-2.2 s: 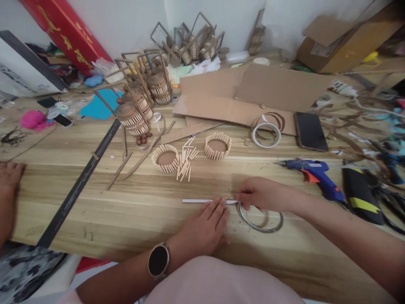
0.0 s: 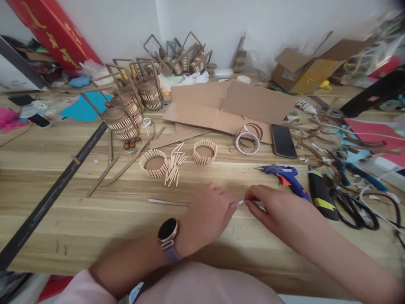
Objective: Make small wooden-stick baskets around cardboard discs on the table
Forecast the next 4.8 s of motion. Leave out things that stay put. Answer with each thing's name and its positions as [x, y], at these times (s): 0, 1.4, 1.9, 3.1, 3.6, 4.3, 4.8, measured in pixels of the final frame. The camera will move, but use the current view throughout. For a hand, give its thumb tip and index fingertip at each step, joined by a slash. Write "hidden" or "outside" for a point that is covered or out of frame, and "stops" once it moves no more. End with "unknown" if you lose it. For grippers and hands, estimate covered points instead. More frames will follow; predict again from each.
thin roll of double-sided tape: hidden [282, 220] [247, 201] stops
long narrow cardboard strip: [206, 204] [192, 174] [215, 193] [217, 212] [223, 213] [224, 220] [230, 218]
left hand: [237, 203]/[231, 207] [202, 177]/[209, 188] [220, 190]/[224, 180] [209, 213]/[205, 228] [204, 209]/[215, 203] [214, 220]/[215, 226] [218, 220]/[222, 232]
right hand: [248, 199]/[252, 206] [260, 210]/[257, 207] [237, 203]/[235, 192] [250, 200]/[259, 214] [282, 219]/[284, 227] [279, 207]/[282, 209] [260, 210]/[247, 193]

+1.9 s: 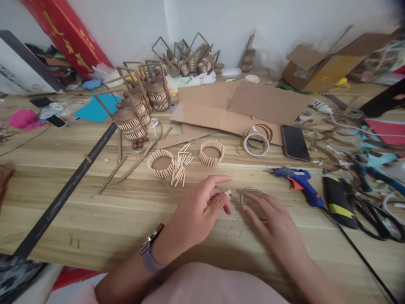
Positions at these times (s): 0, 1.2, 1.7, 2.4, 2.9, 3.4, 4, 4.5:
long narrow cardboard strip: [223, 195] [224, 215] [231, 216] [232, 223] [238, 221] [232, 220] [229, 223] [210, 225]
left hand: [228, 192]/[232, 182] [216, 215]/[212, 230] [211, 211]/[223, 205] [221, 223]/[223, 229] [226, 222]/[230, 236] [229, 221]/[224, 231] [225, 224]/[222, 236] [208, 227]/[197, 243]
right hand: [245, 206]/[243, 194] [260, 204]/[269, 218] [295, 225]/[296, 234] [291, 212]/[294, 214] [270, 214]/[256, 196] [233, 217]/[232, 225] [265, 199]/[265, 206] [278, 196]/[269, 200]

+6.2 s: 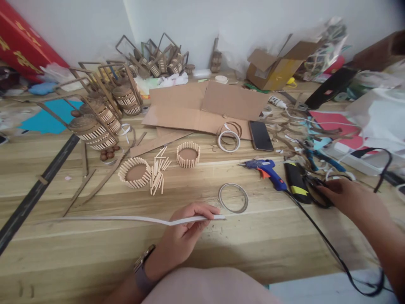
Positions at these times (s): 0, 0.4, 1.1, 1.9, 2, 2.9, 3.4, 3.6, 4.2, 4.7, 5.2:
long narrow cardboard strip: [152, 220] [155, 214] [159, 216] [162, 213] [162, 213] [167, 220] [170, 216] [173, 206] [182, 189] [189, 184] [172, 196]
black-handled scissors: [315, 185] [316, 186] [264, 227] [235, 225] [235, 224] [236, 225] [234, 226] [237, 222] [236, 186] stops
left hand: [208, 216]/[212, 221] [208, 216]/[212, 220] [203, 217]/[205, 221] [205, 218]/[205, 221] [205, 218]/[205, 221] [205, 217]/[203, 219] [208, 217]/[203, 219] [210, 217]/[206, 219] [209, 211]/[206, 213] [209, 215]/[211, 218] [206, 212]/[211, 217]
right hand: [315, 184]/[322, 189] [313, 187]/[317, 185] [255, 239]/[257, 209] [230, 233]/[232, 211] [231, 232]/[232, 212] [237, 231]/[234, 215] [237, 232]/[232, 221] [239, 226]/[234, 216] [241, 195]/[238, 185] [215, 217]/[214, 227] [249, 198]/[245, 187]

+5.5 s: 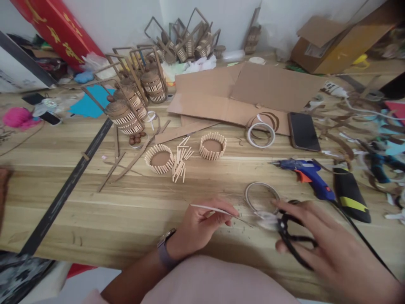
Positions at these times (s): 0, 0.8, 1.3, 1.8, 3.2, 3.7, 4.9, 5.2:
long narrow cardboard strip: [192, 205] [193, 198] [193, 195] [193, 191] [198, 194] [200, 208] [206, 216] [210, 215]
black-handled scissors: [282, 224] [263, 230] [263, 230] [264, 229] [255, 230] [264, 233] [262, 236] [271, 236]
left hand: [231, 213]/[239, 219] [231, 213]/[238, 219] [229, 209]/[236, 213] [231, 209]/[235, 214] [237, 220]/[239, 220] [234, 222]/[236, 224] [235, 225]/[243, 224] [229, 226]/[234, 229]
right hand: [280, 235]/[273, 204] [251, 248]/[252, 209] [251, 247]/[252, 210] [252, 243]/[254, 210] [252, 242]/[249, 216] [265, 244]/[258, 214] [259, 241]/[254, 217] [268, 240]/[261, 215]

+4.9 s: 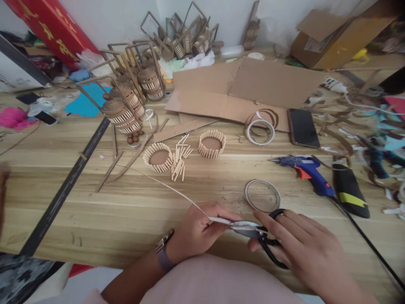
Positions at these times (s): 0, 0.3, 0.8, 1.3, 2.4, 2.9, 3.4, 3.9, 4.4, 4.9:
long narrow cardboard strip: [206, 215] [210, 214] [202, 220] [202, 211] [207, 217] [232, 230] [215, 242] [206, 201] [219, 200] [219, 202]
black-handled scissors: [262, 233] [271, 233] [272, 232] [269, 232] [271, 237] [282, 232] [262, 217] [245, 203] [229, 210] [225, 211]
left hand: [235, 223]/[243, 221] [230, 224]/[234, 227] [235, 225]/[235, 229] [228, 228]/[226, 226] [225, 232]/[234, 234] [228, 216]/[235, 214] [242, 220]/[227, 229] [200, 164]/[202, 172] [206, 175]/[208, 185] [207, 176]/[208, 186]
right hand: [259, 238]/[254, 215] [268, 237]/[261, 212] [267, 236]/[263, 211] [267, 235]/[261, 213] [272, 245]/[265, 222] [287, 230]/[271, 213] unknown

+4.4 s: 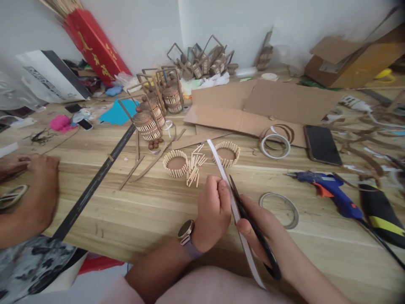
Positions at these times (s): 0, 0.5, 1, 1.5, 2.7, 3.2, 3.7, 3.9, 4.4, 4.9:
right hand: [236, 223]/[229, 213] [240, 219]/[217, 211] [237, 217]/[216, 210] [237, 219]/[215, 206] [251, 233]/[233, 222] [242, 222]/[221, 219] [238, 222]/[224, 223] [245, 228]/[219, 216] [246, 226]/[217, 215] [241, 226]/[223, 224]

